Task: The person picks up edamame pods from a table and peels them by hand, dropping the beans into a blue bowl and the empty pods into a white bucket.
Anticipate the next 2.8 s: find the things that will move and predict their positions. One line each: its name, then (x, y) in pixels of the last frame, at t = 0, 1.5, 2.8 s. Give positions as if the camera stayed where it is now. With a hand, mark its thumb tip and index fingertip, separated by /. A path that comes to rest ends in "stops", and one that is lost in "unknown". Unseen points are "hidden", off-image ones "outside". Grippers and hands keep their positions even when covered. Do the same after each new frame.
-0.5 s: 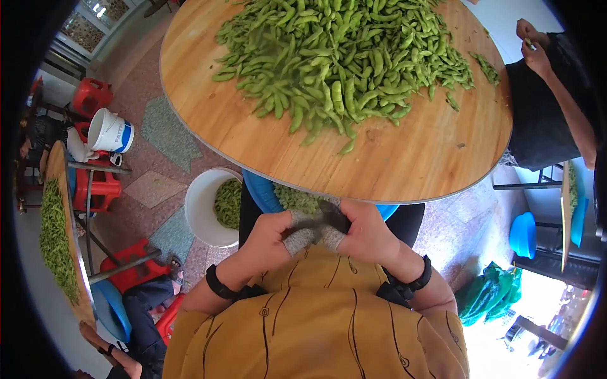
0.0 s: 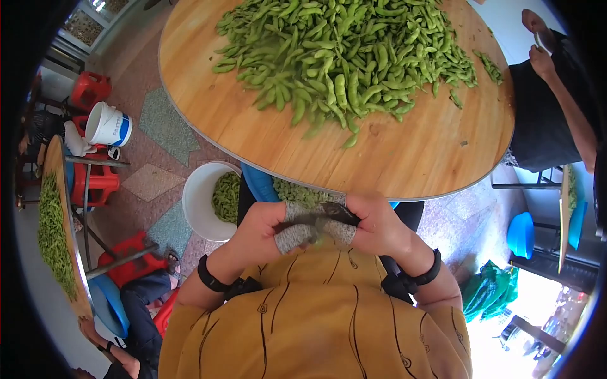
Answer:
green edamame pod: (351, 140) (330, 189) (329, 193)
left hand: (314, 233)/(316, 221) (325, 204)/(330, 205) (318, 197)/(322, 190)
right hand: (326, 225)/(324, 211) (348, 210)/(337, 183) (339, 203)/(339, 183)

